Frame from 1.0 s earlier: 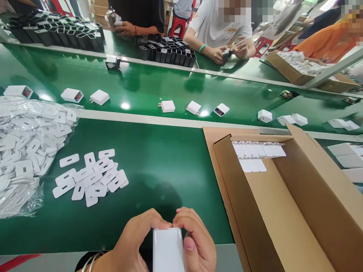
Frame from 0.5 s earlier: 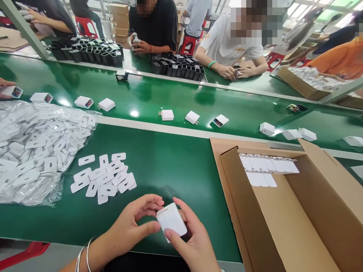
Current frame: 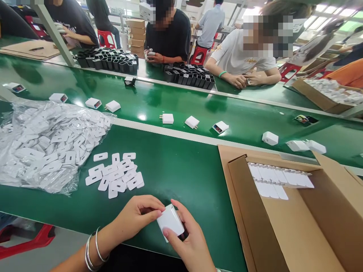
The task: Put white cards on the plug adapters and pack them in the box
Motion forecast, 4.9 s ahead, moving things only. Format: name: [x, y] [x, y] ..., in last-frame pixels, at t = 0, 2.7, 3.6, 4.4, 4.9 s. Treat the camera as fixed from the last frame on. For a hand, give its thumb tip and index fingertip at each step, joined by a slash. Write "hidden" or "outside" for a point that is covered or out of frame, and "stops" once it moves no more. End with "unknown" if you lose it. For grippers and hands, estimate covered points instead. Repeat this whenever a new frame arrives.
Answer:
white plug adapter: [170, 222] [207, 260] [179, 178] [211, 204] [186, 200]
white slotted card: [164, 212] hidden hidden [176, 184] [175, 194]
left hand: [163, 212]/[167, 215] outside outside [176, 188]/[176, 187] [180, 179]/[190, 187]
right hand: [165, 227]/[168, 201] [195, 246]/[202, 267] [176, 180]/[181, 182] [214, 201]/[204, 210] [187, 200]/[178, 203]

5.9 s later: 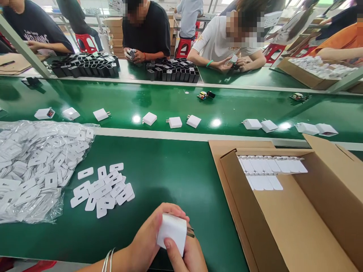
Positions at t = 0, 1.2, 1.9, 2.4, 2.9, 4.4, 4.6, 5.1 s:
white plug adapter: [172, 233] [162, 217] [169, 231] [153, 259] outside [158, 243] [155, 240] [157, 250]
white slotted card: hidden [151, 214] hidden hidden hidden [151, 261] [150, 256] [154, 267]
left hand: [161, 207]/[181, 217] [149, 196]/[165, 197] unknown
right hand: [166, 234]/[162, 226] [161, 214]/[158, 213] [163, 230]/[160, 228] [147, 264]/[144, 254] outside [153, 250]/[159, 252] [152, 257]/[152, 241] [158, 269]/[155, 240]

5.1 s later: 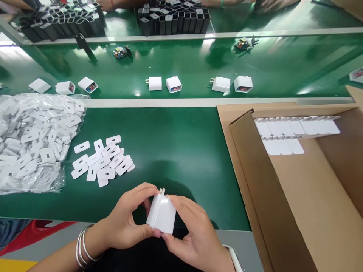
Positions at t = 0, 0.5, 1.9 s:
white plug adapter: [162, 214] [163, 212] [168, 204]
white slotted card: [158, 228] [161, 226] [168, 206]
left hand: [164, 233]/[165, 198] [159, 229]/[163, 194] [165, 199]/[162, 203]
right hand: [163, 229]/[159, 205] [163, 227]/[159, 202] [176, 201]/[166, 199]

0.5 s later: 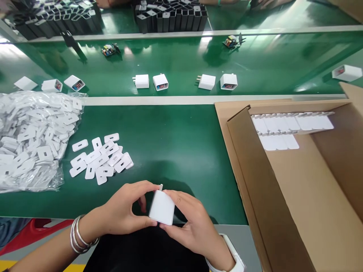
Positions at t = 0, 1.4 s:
white plug adapter: [162, 208] [167, 200]
white slotted card: [160, 221] [167, 202]
left hand: [158, 224]/[162, 190] [164, 195]/[161, 199]
right hand: [162, 222]/[158, 198] [175, 196]/[165, 194]

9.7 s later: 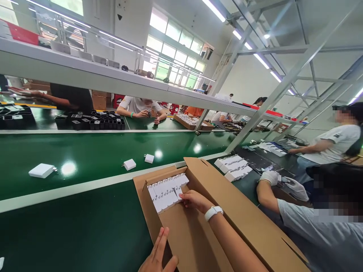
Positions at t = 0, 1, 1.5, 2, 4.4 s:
white plug adapter: [179, 194] [184, 204] [196, 222] [198, 223] hidden
left hand: outside/[178, 247] [167, 265]/[175, 262] unknown
right hand: [178, 194]/[180, 199] [180, 206]/[183, 204] [188, 221]/[191, 218] [188, 224]/[191, 220] [57, 223]/[57, 212]

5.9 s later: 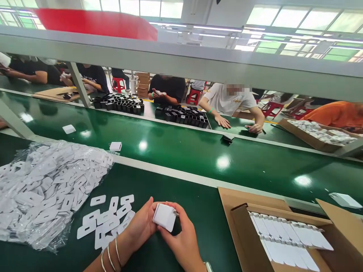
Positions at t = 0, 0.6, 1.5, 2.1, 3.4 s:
white plug adapter: [166, 217] [160, 218] [162, 228] outside outside
white slotted card: [155, 213] [153, 217] [165, 214] hidden hidden
left hand: [156, 196]/[170, 206] [151, 218]/[166, 198] [160, 241]/[167, 214] outside/[176, 245] unknown
right hand: [162, 226]/[165, 206] [158, 227]/[161, 211] [163, 238]/[164, 214] outside unknown

